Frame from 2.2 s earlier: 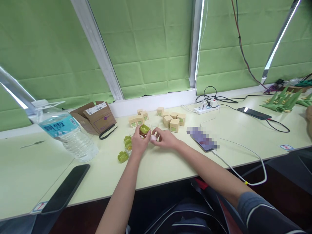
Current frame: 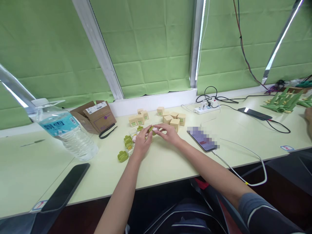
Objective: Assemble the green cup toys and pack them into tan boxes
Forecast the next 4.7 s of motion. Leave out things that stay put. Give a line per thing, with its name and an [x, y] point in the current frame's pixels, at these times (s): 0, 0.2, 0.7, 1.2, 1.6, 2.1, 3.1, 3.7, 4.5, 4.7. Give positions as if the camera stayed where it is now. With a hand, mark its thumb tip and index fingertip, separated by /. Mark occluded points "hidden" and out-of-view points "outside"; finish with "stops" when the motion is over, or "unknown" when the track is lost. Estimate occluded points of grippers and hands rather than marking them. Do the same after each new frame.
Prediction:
left hand: [152, 132]/[152, 126] [152, 131]/[152, 126] [151, 132]/[151, 128] [151, 133]/[152, 128] [150, 132]/[152, 129] [151, 133]/[153, 130] [151, 134]/[152, 133] [152, 133]/[155, 130] [150, 131]/[154, 129] [151, 131]/[154, 127]
right hand: [155, 132]/[152, 127] [154, 134]/[152, 127] [153, 135]/[150, 128] [153, 136]/[150, 130] [152, 136]/[150, 131] [153, 135]/[152, 132] [154, 137]/[154, 136] [155, 135]/[154, 134] [155, 136]/[153, 132] [156, 133]/[155, 129]

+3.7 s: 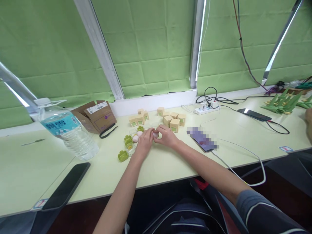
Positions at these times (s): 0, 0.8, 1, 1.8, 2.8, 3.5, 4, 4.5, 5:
pale pink toy bud: [156, 135] [155, 134] [156, 131] [155, 133] [154, 135] [154, 135] [155, 131] stops
left hand: [152, 133]/[155, 130] [151, 131]/[154, 129] [151, 131]/[154, 127] [157, 138]/[154, 129] [155, 138]/[153, 132] [154, 140]/[152, 135] [155, 138]/[151, 131] [155, 136]/[153, 127] [155, 136]/[153, 125]
right hand: [155, 135]/[154, 134] [156, 136]/[153, 132] [156, 133]/[155, 129] [154, 135]/[153, 131] [154, 138]/[153, 133] [152, 141]/[152, 134] [155, 135]/[155, 129] [156, 130]/[155, 126] [156, 130]/[155, 127]

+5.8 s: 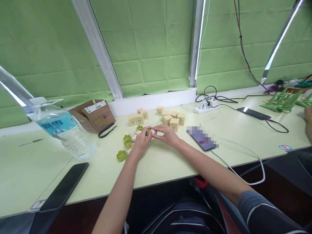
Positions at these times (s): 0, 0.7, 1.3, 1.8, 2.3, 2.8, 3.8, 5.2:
pale pink toy bud: [153, 132] [153, 133] [155, 128] [153, 130] [149, 128] [147, 126] stops
clear plastic toy cover: hidden hidden hidden hidden hidden [151, 139] [152, 139] [154, 128]
left hand: [151, 132]/[152, 129] [151, 132]/[152, 129] [156, 136]/[153, 126] [154, 135]/[153, 127] [149, 134]/[147, 125] [146, 132]/[144, 123] stops
right hand: [152, 135]/[149, 129] [153, 135]/[149, 130] [154, 130]/[152, 125] [156, 128]/[153, 127] [157, 129]/[153, 127] [148, 145]/[146, 135] [146, 147]/[147, 137] [156, 132]/[155, 122]

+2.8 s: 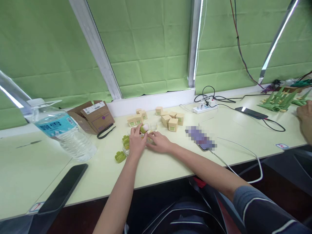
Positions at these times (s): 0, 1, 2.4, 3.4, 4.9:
green cup toy base: [143, 130] [143, 130] [143, 130] [148, 132] [152, 134]
clear plastic toy cover: [150, 139] [151, 140] [153, 128] [154, 130] [157, 132]
left hand: [146, 133]/[143, 124] [147, 132]/[144, 124] [147, 132]/[143, 125] [150, 136]/[149, 127] [154, 136]/[154, 128]
right hand: [147, 145]/[145, 135] [145, 147]/[146, 137] [155, 132]/[154, 122] [156, 134]/[152, 125] [155, 139]/[152, 130]

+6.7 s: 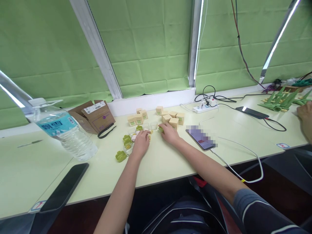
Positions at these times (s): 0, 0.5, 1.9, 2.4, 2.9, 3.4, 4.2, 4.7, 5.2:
green cup toy base: [128, 144] [128, 144] [128, 139] [128, 139] [134, 133] [148, 131] [150, 131] [151, 132] [152, 134]
left hand: [147, 136]/[151, 133] [143, 138]/[150, 132] [128, 139]/[129, 139] [126, 141]/[129, 141] [130, 130]/[133, 130] [148, 130]/[148, 126] [154, 135]/[151, 125] [154, 137]/[153, 127] [154, 138]/[155, 129]
right hand: [163, 133]/[158, 126] [156, 137]/[149, 134] [155, 137]/[151, 138] [154, 137]/[151, 137] [151, 136]/[148, 135] [151, 132]/[150, 132] [155, 129]/[155, 127] [155, 132]/[152, 130] [155, 134]/[154, 133]

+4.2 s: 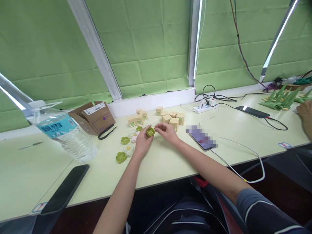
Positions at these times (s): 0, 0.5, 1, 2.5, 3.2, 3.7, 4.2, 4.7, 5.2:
left hand: [154, 136]/[151, 125] [154, 137]/[153, 128] [154, 138]/[155, 129] [154, 138]/[157, 130] [157, 138]/[157, 130] [155, 137]/[155, 127] [156, 137]/[156, 128] stops
right hand: [155, 129]/[155, 128] [155, 133]/[152, 130] [155, 135]/[154, 133] [156, 135]/[157, 137] [155, 135]/[155, 136] [156, 129]/[155, 129] [155, 130]/[151, 129] [154, 131]/[151, 131] [153, 133]/[153, 132]

